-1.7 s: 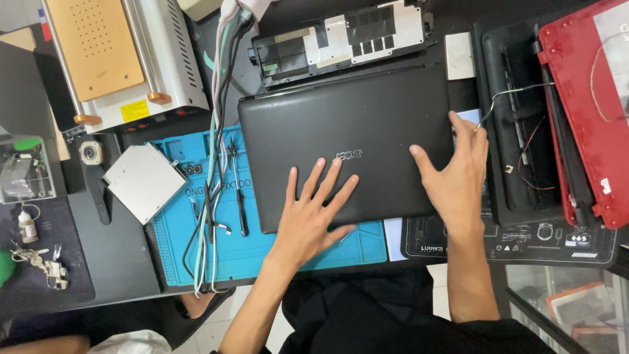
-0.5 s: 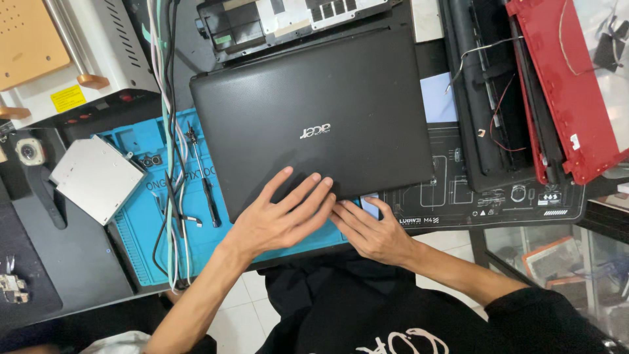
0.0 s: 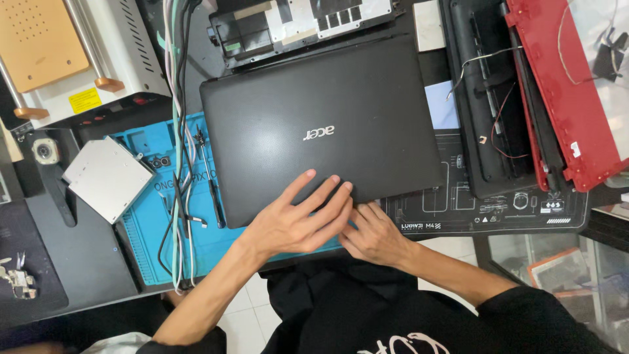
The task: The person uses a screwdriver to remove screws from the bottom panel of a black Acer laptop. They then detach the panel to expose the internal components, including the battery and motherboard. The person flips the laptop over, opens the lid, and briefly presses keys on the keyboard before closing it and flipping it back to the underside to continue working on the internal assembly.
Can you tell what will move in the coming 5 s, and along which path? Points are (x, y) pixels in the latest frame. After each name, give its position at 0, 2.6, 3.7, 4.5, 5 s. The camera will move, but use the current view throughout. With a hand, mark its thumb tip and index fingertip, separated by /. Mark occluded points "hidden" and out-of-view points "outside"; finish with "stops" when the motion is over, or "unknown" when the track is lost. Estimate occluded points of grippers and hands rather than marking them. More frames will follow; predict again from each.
black Acer laptop: (320, 126) (313, 113) stops
left hand: (335, 215)/(343, 200) (195, 27)/(195, 17) (241, 174)/(220, 167) (243, 180)/(222, 185) (216, 188)/(218, 180)
right hand: (343, 231)/(343, 219) (317, 183)/(310, 139) (406, 122)/(429, 76) (421, 112)/(435, 78) (425, 106)/(416, 91)

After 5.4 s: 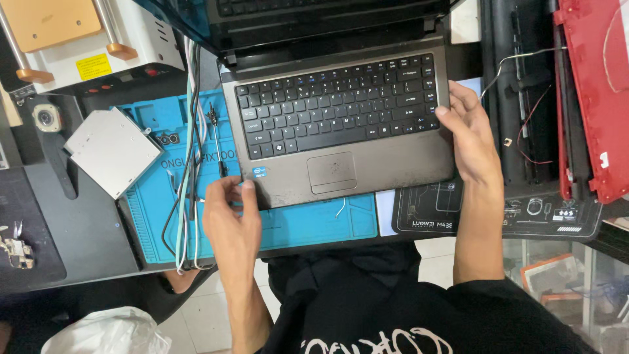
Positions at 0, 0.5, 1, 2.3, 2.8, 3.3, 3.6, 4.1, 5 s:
left hand: (250, 181)/(236, 179) (274, 177)/(238, 190) (269, 193)/(242, 193) (350, 196)/(345, 172) (279, 176)/(244, 155) (286, 182)/(235, 164) (287, 174)/(231, 159) (278, 144)/(227, 125) (273, 131)/(226, 133)

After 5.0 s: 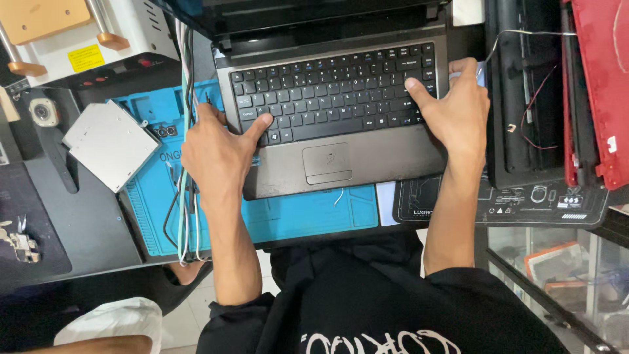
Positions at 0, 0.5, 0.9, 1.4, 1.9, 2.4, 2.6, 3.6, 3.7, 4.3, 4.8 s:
left hand: (268, 123)/(219, 126) (270, 119)/(220, 124) (272, 121)/(214, 122) (270, 120)/(211, 119) (271, 120)/(216, 124) (270, 126)/(225, 129) (269, 124)/(224, 129) (275, 130)/(222, 147) (275, 129)/(223, 147) (231, 153)/(213, 154) (245, 166)/(219, 161)
right hand: (410, 85)/(453, 71) (407, 86)/(451, 75) (408, 86)/(449, 72) (406, 84)/(448, 72) (415, 79)/(447, 72) (436, 65)/(439, 59) (440, 67)/(438, 61) (444, 70)/(439, 63) (445, 69)/(439, 63) (452, 67)/(446, 63) (451, 72)/(443, 68)

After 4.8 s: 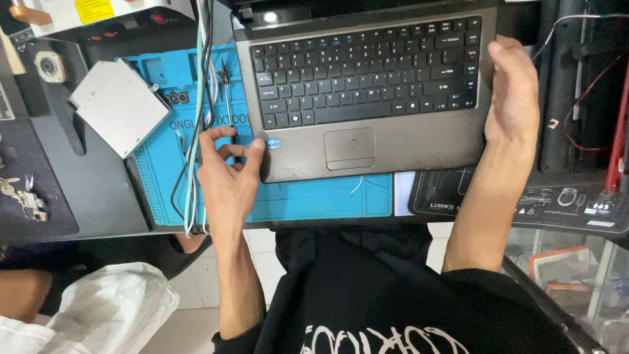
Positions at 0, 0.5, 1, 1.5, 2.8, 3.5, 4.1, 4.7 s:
black Acer laptop: (365, 70) (362, 71) (363, 67) (363, 67) (361, 70) (363, 71) (384, 70) (382, 90)
left hand: (259, 142)/(231, 133) (291, 146)/(238, 130) (280, 120)/(246, 110) (284, 113)/(242, 113) (284, 120)/(240, 108) (283, 119)/(241, 102) (383, 7)/outside (373, 177)/(385, 162)
right hand: (499, 51)/(489, 46) (482, 55)/(483, 36) (485, 55)/(484, 35) (493, 54)/(484, 35) (478, 59)/(480, 36) (468, 68)/(479, 44) (478, 64)/(491, 56) (539, 96)/(509, 75)

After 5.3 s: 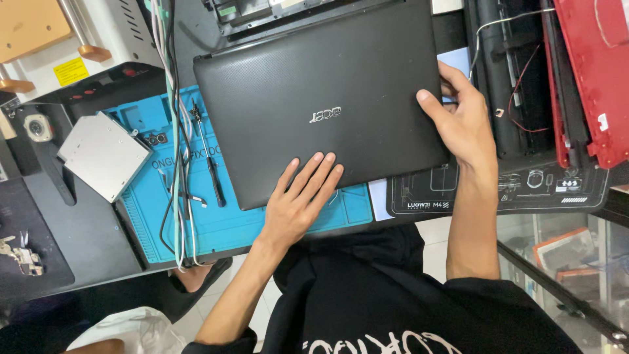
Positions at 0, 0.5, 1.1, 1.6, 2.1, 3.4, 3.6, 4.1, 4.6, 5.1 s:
black Acer laptop: (322, 106) (323, 105) (357, 116) (319, 171) (117, 230) (301, 147) (308, 134) (316, 124) (305, 129) (311, 141)
left hand: (329, 188)/(338, 165) (257, 172)/(219, 151) (247, 169)/(231, 150) (259, 225)/(236, 158) (97, 232)/(44, 155) (162, 197)/(155, 157) (172, 178)/(172, 140) (175, 150)/(178, 121) (196, 170)/(174, 127) (192, 192)/(145, 140)
right hand: (421, 95)/(430, 61) (413, 83)/(427, 66) (482, 186)/(492, 48) (358, 331)/(399, 135) outside/(108, 346) (449, 148)/(462, 88) (459, 138)/(475, 83) (483, 127)/(474, 76) (486, 140)/(468, 78) (502, 169)/(473, 105)

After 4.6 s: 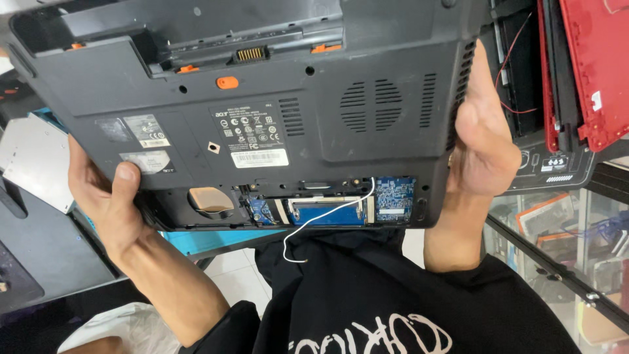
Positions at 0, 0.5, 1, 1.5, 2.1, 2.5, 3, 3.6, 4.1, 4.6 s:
black Acer laptop: (255, 108) (267, 120) (253, 128) (250, 120) (246, 111) (248, 96) (240, 96) (288, 98) (296, 89) (270, 92)
left hand: (127, 166)/(102, 112) (130, 192)/(69, 129) (130, 174)/(113, 125) (134, 175)/(110, 126) (125, 162)/(110, 121) (135, 163)/(87, 103) (126, 162)/(73, 111) (153, 204)/(50, 135) (102, 202)/(81, 127) (27, 207)/(61, 124)
right hand: (471, 112)/(451, 32) (488, 141)/(457, 66) (462, 159)/(435, 45) (459, 135)/(421, 19) (433, 88)/(417, 25) (415, 108)/(431, 6) (412, 121)/(433, 7) (465, 43)/(445, 9) (467, 35)/(426, 13) (435, 25)/(403, 2)

